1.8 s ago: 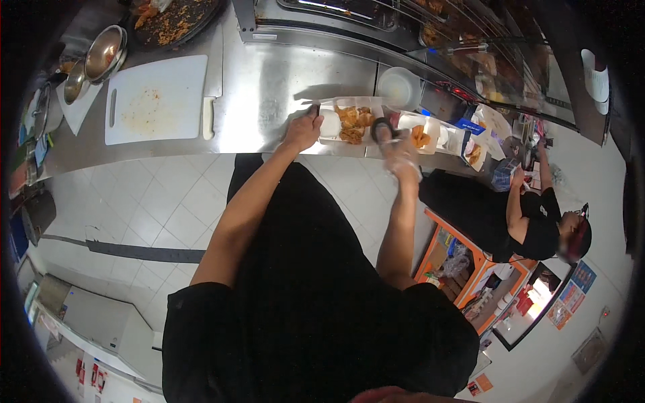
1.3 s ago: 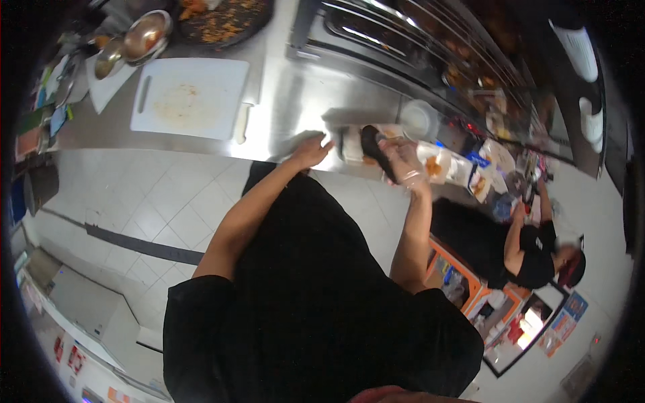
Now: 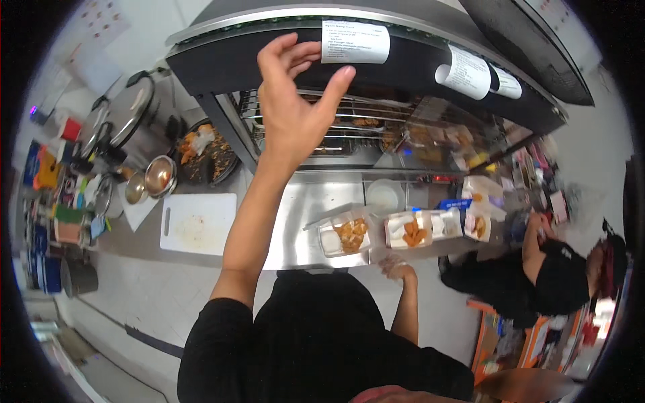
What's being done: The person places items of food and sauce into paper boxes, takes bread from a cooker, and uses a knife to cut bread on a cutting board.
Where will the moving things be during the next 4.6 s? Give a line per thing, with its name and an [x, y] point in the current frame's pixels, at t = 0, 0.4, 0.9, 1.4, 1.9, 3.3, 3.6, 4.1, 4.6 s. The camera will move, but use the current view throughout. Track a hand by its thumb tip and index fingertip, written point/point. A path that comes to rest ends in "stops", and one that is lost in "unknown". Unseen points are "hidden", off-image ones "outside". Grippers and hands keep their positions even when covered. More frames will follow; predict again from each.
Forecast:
paper box of rice and smashed chicken: [344, 237] [344, 237] [344, 237] [344, 237] [349, 238] [346, 234] [351, 233] [358, 233] [358, 233]
short printed order slip: [355, 42] [364, 154] [359, 210] [360, 218] hidden hidden hidden hidden hidden
left hand: [338, 79]/[303, 47] [358, 188]/[344, 137] [352, 239]/[336, 194] [356, 238]/[343, 202] [334, 234]/[327, 232] [319, 236]/[318, 229] [327, 228]/[325, 224] [312, 251]/[313, 248] [270, 315]/[266, 317]
right hand: [377, 265]/[378, 263] [377, 256]/[383, 259] [373, 254]/[381, 258] [374, 249]/[380, 254] [372, 253]/[380, 256] [374, 254]/[379, 254] [378, 254]/[387, 258] [387, 253]/[391, 260] [353, 263]/[358, 265]

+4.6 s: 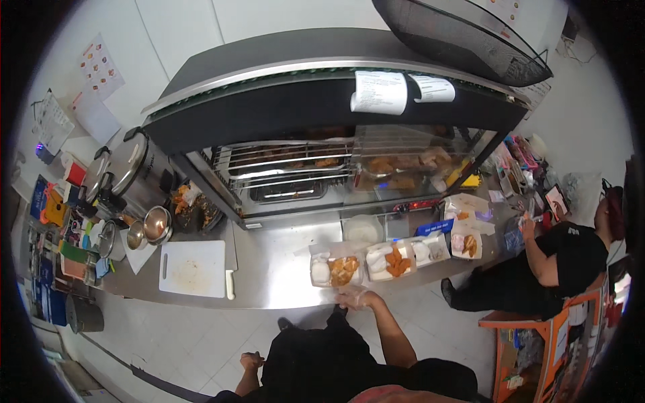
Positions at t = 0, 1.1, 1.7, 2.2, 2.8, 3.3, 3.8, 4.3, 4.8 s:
red and green paper box: hidden hidden [82, 221] [82, 221] [91, 224] [90, 223] [91, 220] [88, 222] [65, 224]
left hand: [262, 354]/[259, 356] [201, 384]/[204, 381] [87, 262]/[89, 263] [99, 224]/[100, 226] [99, 225]/[101, 224] [95, 222]/[97, 221] [94, 222]/[96, 219] [89, 220]/[90, 220] [64, 218]/[65, 222]
right hand: [333, 297]/[340, 300] [149, 305]/[155, 308] [96, 270]/[99, 271] [77, 228]/[80, 227] [96, 226]/[100, 222] [100, 227]/[103, 224] [105, 226]/[108, 224] [103, 226]/[105, 225] [75, 223]/[77, 221]

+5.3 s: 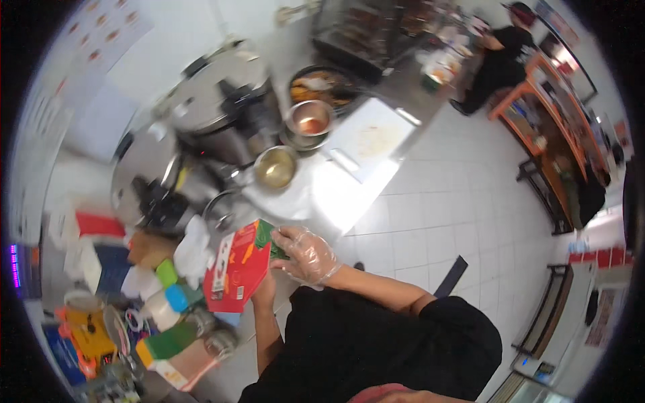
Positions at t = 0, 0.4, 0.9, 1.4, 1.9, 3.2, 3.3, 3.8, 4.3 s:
red and green paper box: [240, 264] [384, 178] [421, 92] [414, 73] [414, 87] [397, 79] stops
red and green paper box: [243, 264] [371, 188] [411, 109] [406, 88] [427, 82] [423, 96] stops
left hand: [265, 255]/[260, 247] [397, 184]/[394, 177] [438, 101]/[435, 96] [419, 75]/[417, 81] [431, 70]/[433, 80] [440, 93]/[442, 103] [457, 90]/[448, 94] [459, 114]/[456, 111] [427, 129]/[422, 128]
right hand: [276, 264]/[275, 233] [408, 181]/[408, 177] [433, 107]/[429, 105] [418, 81]/[416, 82] [413, 90]/[411, 91] [448, 66]/[441, 71] [446, 68]/[436, 72] [429, 104]/[407, 110] [378, 123]/[365, 133]

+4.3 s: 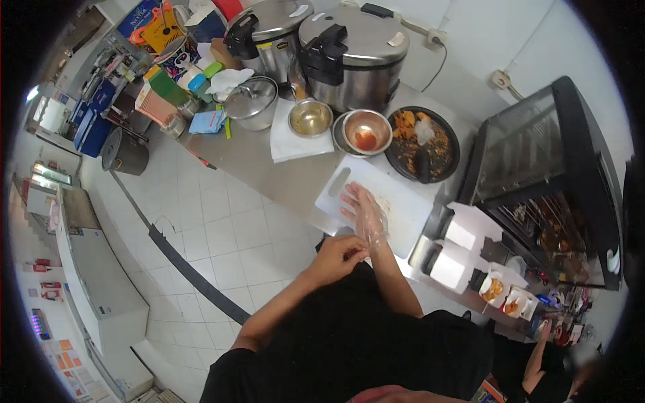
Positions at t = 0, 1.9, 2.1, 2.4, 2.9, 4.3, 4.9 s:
red and green paper box: [450, 268] hidden hidden hidden hidden [424, 264] [426, 273]
steel rice cooker lid: [355, 36] hidden hidden outside outside [368, 39] [368, 39]
white wrapped rice ball: hidden [352, 87] [364, 88] [359, 94] [342, 45] [436, 263] [440, 259]
white wrapped rice ball: hidden [362, 85] [369, 87] [369, 92] [356, 50] [435, 256] [457, 236]
right hand: [363, 191]/[355, 184] [355, 93]/[357, 96] [360, 93]/[362, 96] [357, 95]/[357, 99] [349, 52]/[343, 48] [434, 270]/[439, 259] [458, 245]/[458, 237]

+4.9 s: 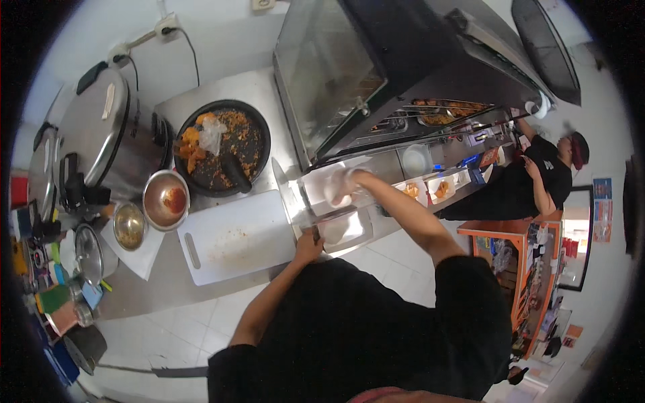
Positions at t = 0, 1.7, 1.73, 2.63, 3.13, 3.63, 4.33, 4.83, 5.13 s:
long printed order slip: [535, 107] [534, 98] [533, 98] [466, 172] [418, 211] [394, 228] [394, 214] [389, 168] [419, 180]
red and green paper box: [340, 229] [328, 223] stops
metal tray of fried chicken: hidden [467, 124] [467, 124] [467, 124] [467, 124] [408, 113] [424, 133] [412, 133] [406, 133]
left hand: [324, 239]/[316, 231] [539, 120]/[542, 103] [539, 119]/[543, 103] [481, 196]/[484, 167] [426, 230]/[420, 204] [401, 245]/[392, 221] [398, 206]/[389, 202] [392, 143]/[383, 157] [422, 167]/[416, 174]
right hand: [337, 206]/[334, 191] [424, 194]/[420, 191] [424, 193]/[420, 190] [483, 174]/[480, 174] [417, 144]/[406, 145] [393, 103]/[394, 115] [405, 135]/[388, 127] [433, 132]/[429, 122] [415, 146]/[411, 129]

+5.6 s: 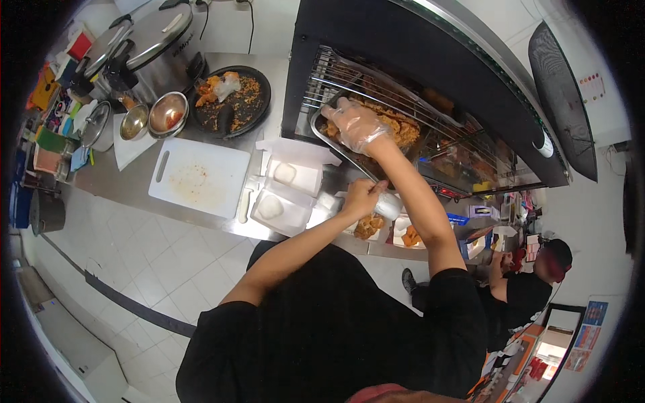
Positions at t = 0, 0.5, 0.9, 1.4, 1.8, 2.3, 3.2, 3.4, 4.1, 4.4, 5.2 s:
black stone pestle: [225, 119] [225, 119] [225, 119] [225, 119] [225, 119] [225, 119] [225, 119] [225, 119] [225, 116] [230, 119] [300, 205]
long printed order slip: [386, 206] [387, 204] [387, 204] [380, 200] [375, 197] [369, 196] [273, 235] [255, 242] [231, 233] [211, 223] [252, 235]
metal tray of fried chicken: [367, 134] [366, 130] [374, 137] [367, 131] [365, 131] [359, 131] [357, 113] stops
fried chicken piece: [334, 126] [318, 139] [311, 173] [303, 180] stops
fried chicken piece: hidden hidden [408, 135] [408, 135] [394, 126] [401, 130] [295, 210] [297, 212] [288, 196] stops
left hand: [386, 183]/[380, 193] [381, 183]/[376, 194] [387, 187]/[380, 189] [380, 179]/[372, 188] [374, 176]/[368, 189] [367, 170]/[360, 183] [245, 203]/[235, 214] [259, 216]/[252, 225] [230, 223]/[225, 228] [210, 212]/[210, 218] [263, 219]/[258, 221]
right hand: [340, 128]/[331, 114] [323, 148]/[325, 125] [311, 169]/[312, 170] [380, 128]/[387, 118] [376, 123]/[389, 118] [414, 143]/[419, 142] [298, 220]/[307, 226] [292, 228]/[303, 228] [218, 128]/[228, 123] [223, 125]/[243, 117] [292, 202]/[313, 204]

